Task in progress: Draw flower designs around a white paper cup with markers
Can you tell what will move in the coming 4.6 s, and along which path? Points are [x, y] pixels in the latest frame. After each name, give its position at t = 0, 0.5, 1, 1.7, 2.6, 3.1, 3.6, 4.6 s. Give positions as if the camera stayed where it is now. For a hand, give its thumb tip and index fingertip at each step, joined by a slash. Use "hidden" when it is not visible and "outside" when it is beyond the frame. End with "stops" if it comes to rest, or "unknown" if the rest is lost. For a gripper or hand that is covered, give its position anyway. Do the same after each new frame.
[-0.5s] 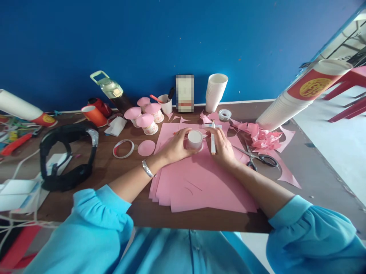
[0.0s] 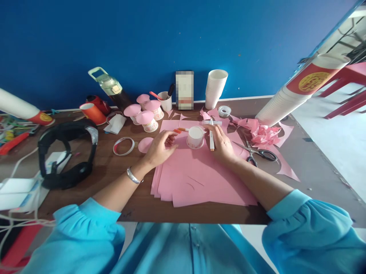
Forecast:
white paper cup with flower drawings: [196, 137] [196, 137] [196, 137] [184, 136] [183, 136] [184, 138] [185, 139] [184, 136]
white marker with orange end: [212, 136] [211, 136] [211, 136] [211, 136] [213, 163] [205, 165] [204, 164] [210, 140]
left hand: [176, 145]/[177, 136] [164, 140]/[165, 135] [187, 144]/[187, 124] [187, 132]/[184, 127] [189, 136]/[184, 129] [190, 136]/[185, 133] [192, 136]/[185, 133] [183, 134]/[183, 124]
right hand: [209, 139]/[201, 127] [208, 138]/[200, 127] [205, 137]/[200, 127] [206, 138]/[201, 127] [199, 154]/[191, 149] [195, 159]/[189, 158] [193, 159]/[189, 157] [202, 144]/[198, 133]

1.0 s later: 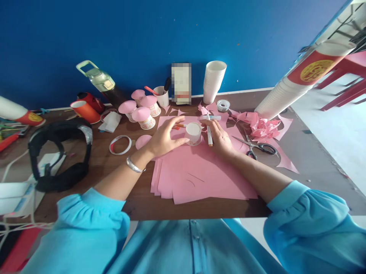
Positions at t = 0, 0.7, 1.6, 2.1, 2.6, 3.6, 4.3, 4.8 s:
white paper cup with flower drawings: [193, 133] [182, 133] [181, 133] [183, 135] [184, 135] [182, 133] [183, 137] [183, 137]
white marker with orange end: [209, 132] [210, 132] [213, 160] [205, 161] [204, 160] [209, 136] [206, 130] [207, 129]
left hand: [186, 141]/[185, 120] [185, 128]/[182, 123] [187, 132]/[182, 125] [189, 132]/[183, 129] [190, 132]/[183, 130] [181, 131]/[181, 120] [183, 140]/[184, 121] [174, 121]/[169, 116]
right hand: [204, 133]/[198, 123] [205, 134]/[199, 123] [198, 150]/[190, 146] [194, 156]/[188, 155] [192, 156]/[188, 154] [201, 140]/[196, 129] [201, 144]/[199, 118] [199, 143]/[199, 117]

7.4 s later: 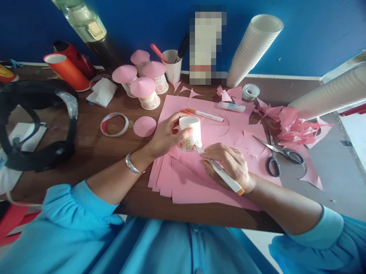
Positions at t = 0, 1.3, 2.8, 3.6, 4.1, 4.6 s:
white marker with orange end: [222, 173] [227, 176] [225, 175] [224, 175] [230, 178] [228, 175]
left hand: [195, 129]/[192, 122] [198, 134]/[193, 125] [198, 134]/[192, 125] [198, 134]/[192, 125] [191, 128]/[191, 117] [185, 131]/[191, 114]

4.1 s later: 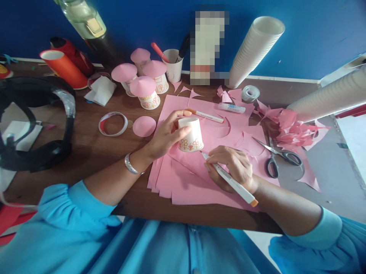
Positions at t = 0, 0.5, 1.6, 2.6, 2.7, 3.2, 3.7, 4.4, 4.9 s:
white marker with orange end: [230, 180] [229, 177] [220, 179] [228, 176] [228, 177] [228, 175] [229, 175] [223, 175] [221, 174]
left hand: [192, 129]/[192, 118] [186, 132]/[192, 114] [199, 138]/[195, 121] [188, 132]/[193, 117] [188, 132]/[194, 117] [189, 139]/[196, 121] [190, 130]/[193, 115] [193, 134]/[197, 121] [192, 134]/[198, 120]
right hand: [208, 160]/[207, 165] [208, 161]/[207, 160] [198, 162]/[197, 161] [205, 159]/[205, 161] [205, 160]/[205, 162] [203, 159]/[204, 161] [204, 161]/[204, 163] [199, 162]/[199, 163] [198, 163]/[198, 163]

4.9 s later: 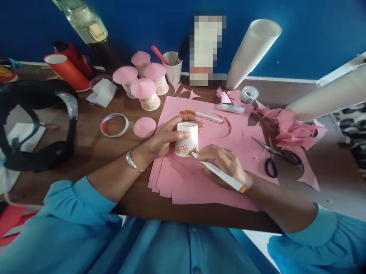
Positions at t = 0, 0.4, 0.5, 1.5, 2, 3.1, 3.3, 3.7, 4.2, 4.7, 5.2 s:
white marker with orange end: [220, 174] [219, 173] [220, 172] [222, 178] [226, 173] [221, 172] [221, 172] [230, 173] [222, 177] [219, 174] [225, 176]
left hand: [191, 135]/[197, 121] [194, 135]/[199, 122] [193, 136]/[198, 122] [193, 134]/[192, 119] [186, 125]/[191, 113] [190, 132]/[198, 120] [190, 132]/[198, 120] [189, 132]/[197, 119] [187, 131]/[195, 119] [191, 133]/[198, 121] [190, 133]/[197, 122]
right hand: [197, 163]/[197, 163] [197, 162]/[197, 162] [198, 160]/[197, 161] [197, 171]/[195, 167] [202, 161]/[203, 161] [197, 163]/[198, 160] [197, 161]/[197, 160] [203, 162]/[203, 160] [197, 166]/[198, 164] [197, 163]/[196, 160] [200, 163]/[199, 162]

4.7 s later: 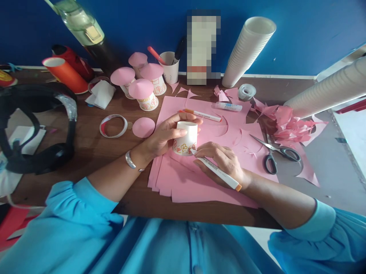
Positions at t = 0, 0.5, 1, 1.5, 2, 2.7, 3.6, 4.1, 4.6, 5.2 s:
white marker with orange end: [217, 171] [223, 173] [219, 175] [226, 165] [224, 166] [222, 165] [220, 173] [218, 173] [223, 168] [221, 169]
left hand: [189, 132]/[195, 120] [188, 131]/[195, 120] [192, 133]/[191, 121] [186, 124]/[193, 113] [186, 125]/[195, 116] [187, 126]/[196, 118] [191, 133]/[192, 119] [187, 127]/[193, 116] [191, 127]/[196, 117] [192, 130]/[197, 118]
right hand: [195, 161]/[195, 159] [198, 161]/[197, 160] [195, 166]/[194, 163] [202, 154]/[203, 153] [200, 155]/[201, 156] [199, 154]/[199, 154] [196, 165]/[195, 163] [195, 167]/[193, 163] [199, 159]/[198, 158] [198, 158]/[197, 158]

